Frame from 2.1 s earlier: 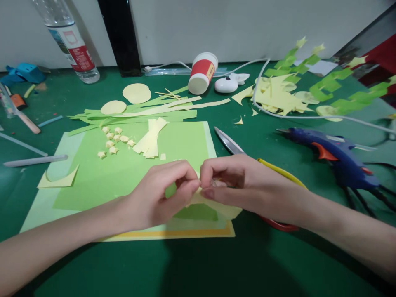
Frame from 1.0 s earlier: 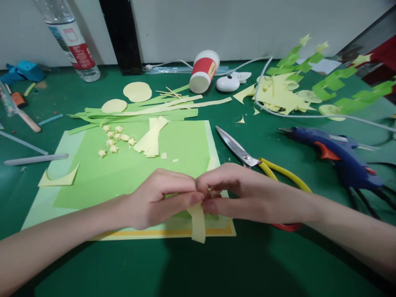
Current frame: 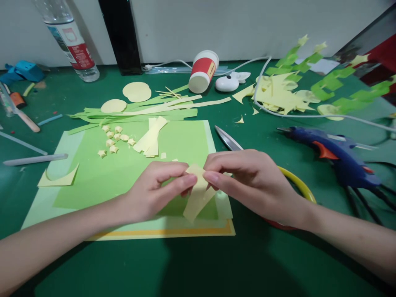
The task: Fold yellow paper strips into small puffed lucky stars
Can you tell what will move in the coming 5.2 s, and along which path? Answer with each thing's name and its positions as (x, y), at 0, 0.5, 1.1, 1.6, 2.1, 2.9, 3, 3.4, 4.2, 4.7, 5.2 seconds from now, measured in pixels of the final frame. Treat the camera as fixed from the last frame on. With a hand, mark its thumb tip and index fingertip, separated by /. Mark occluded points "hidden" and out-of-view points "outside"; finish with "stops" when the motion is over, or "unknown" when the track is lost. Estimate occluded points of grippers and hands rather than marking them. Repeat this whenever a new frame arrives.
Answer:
yellow paper strip: (197, 191) (182, 187) (177, 179) (177, 186) (174, 181) (177, 188) (174, 188) (188, 191) (186, 170) (187, 173) (189, 175)
left hand: (198, 176)/(191, 199) (201, 182)/(198, 175) (201, 170)/(192, 173) (205, 179)/(197, 183) (203, 176)/(191, 182) (202, 185)/(205, 184) (199, 184)/(205, 182) (193, 177)/(214, 178) (198, 179)/(197, 175) (201, 181)/(200, 180) (201, 183)/(202, 183)
right hand: (204, 176)/(211, 194) (202, 175)/(208, 189) (199, 187)/(205, 197) (192, 192)/(201, 207) (191, 195)/(188, 197) (197, 188)/(207, 203) (198, 188)/(203, 196) (204, 185)/(206, 182) (207, 179)/(211, 183) (211, 188)/(218, 198) (209, 191)/(217, 207)

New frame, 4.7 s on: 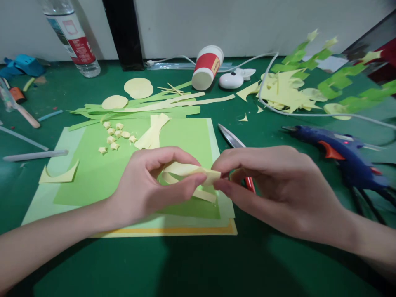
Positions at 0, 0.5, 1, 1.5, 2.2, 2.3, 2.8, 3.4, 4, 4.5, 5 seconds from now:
yellow paper strip: (191, 171) (192, 173) (194, 174) (195, 172) (194, 172) (194, 171) (198, 182) (202, 193) (205, 196) (201, 185) (193, 191)
left hand: (205, 180)/(203, 178) (204, 182)/(206, 181) (208, 184)/(203, 184) (208, 180)/(202, 182) (207, 181)/(199, 183) (206, 181)/(201, 182) (187, 141)/(206, 154) (209, 182)/(210, 185) (202, 169)/(202, 184) (206, 169)/(205, 181) (205, 169)/(210, 183)
right hand: (215, 186)/(222, 197) (214, 190)/(221, 207) (213, 186)/(232, 215) (212, 185)/(241, 209) (207, 190)/(229, 213) (207, 187)/(231, 212) (212, 182)/(237, 209) (212, 189)/(249, 212) (209, 188)/(232, 209) (220, 175)/(221, 190) (213, 179)/(212, 192)

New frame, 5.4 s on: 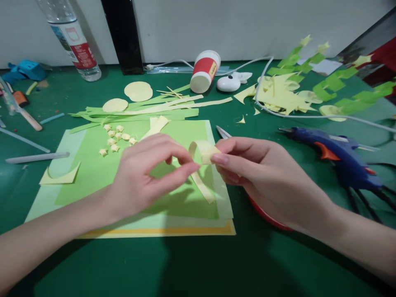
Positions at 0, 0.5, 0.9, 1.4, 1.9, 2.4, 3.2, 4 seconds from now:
yellow paper strip: (204, 157) (198, 162) (205, 166) (204, 166) (202, 172) (202, 170) (208, 168) (205, 164)
left hand: (195, 166)/(191, 172) (198, 171)/(194, 172) (198, 168)/(203, 171) (198, 172)/(189, 191) (190, 173)/(191, 196) (200, 179)/(193, 194) (197, 178)/(207, 176) (201, 170)/(207, 170)
right hand: (209, 161)/(212, 166) (200, 171)/(210, 174) (196, 175)/(207, 184) (199, 176)/(209, 183) (203, 174)/(209, 177) (203, 173)/(216, 183) (201, 176)/(208, 184) (206, 173)/(212, 185)

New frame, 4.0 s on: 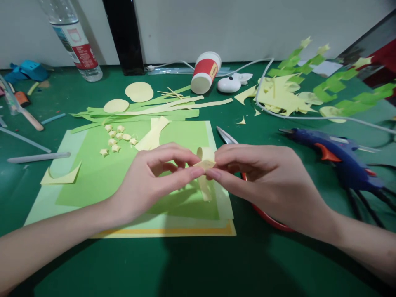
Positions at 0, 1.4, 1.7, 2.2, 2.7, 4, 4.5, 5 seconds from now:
yellow paper strip: (206, 165) (201, 172) (200, 172) (206, 169) (209, 171) (207, 170) (208, 167) (204, 171)
left hand: (202, 170)/(208, 171) (202, 172)/(197, 185) (204, 175)/(199, 185) (204, 178)/(210, 175) (204, 189)/(226, 176) (203, 180)/(209, 181) (206, 178)/(208, 184) (207, 182)/(209, 189)
right hand: (207, 173)/(213, 186) (203, 184)/(214, 198) (202, 187)/(214, 201) (207, 184)/(220, 198) (212, 184)/(223, 200) (206, 187)/(211, 178) (208, 183)/(215, 186) (223, 182)/(203, 196)

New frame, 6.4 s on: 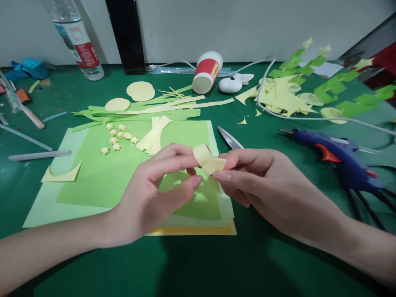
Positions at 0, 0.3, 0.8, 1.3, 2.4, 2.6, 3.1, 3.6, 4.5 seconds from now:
yellow paper strip: (208, 162) (202, 163) (204, 171) (210, 173) (210, 170) (209, 166) (209, 164) (203, 168) (217, 169)
left hand: (202, 178)/(226, 167) (199, 171)/(212, 173) (206, 180)/(219, 189) (207, 183)/(214, 194) (202, 181)/(212, 181) (205, 185)/(213, 176) (204, 173)/(215, 182) (205, 177)/(209, 178) (199, 186)/(226, 187)
right hand: (211, 177)/(222, 189) (201, 186)/(211, 189) (196, 195)/(206, 213) (202, 193)/(211, 217) (215, 176)/(208, 203) (214, 179)/(211, 201) (208, 176)/(214, 195) (205, 184)/(210, 205) (209, 178)/(229, 208)

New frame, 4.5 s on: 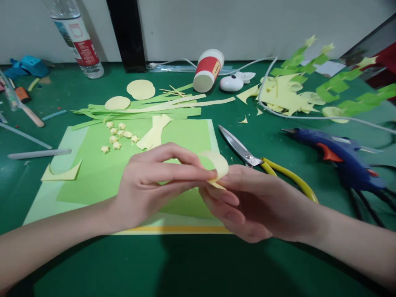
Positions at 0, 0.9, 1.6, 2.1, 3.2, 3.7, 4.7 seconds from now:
yellow paper strip: (218, 167) (229, 157) (236, 191) (227, 212) (184, 154) (184, 155) (223, 153)
left hand: (200, 185)/(228, 186) (207, 177)/(198, 196) (203, 177)/(196, 208) (203, 172)/(195, 205) (195, 164)/(200, 161) (200, 168)/(203, 165) (204, 173)/(211, 174)
right hand: (211, 177)/(231, 207) (208, 181)/(208, 182) (217, 181)/(200, 185) (218, 178)/(213, 189) (208, 172)/(204, 168) (204, 180)/(207, 179) (211, 176)/(215, 183)

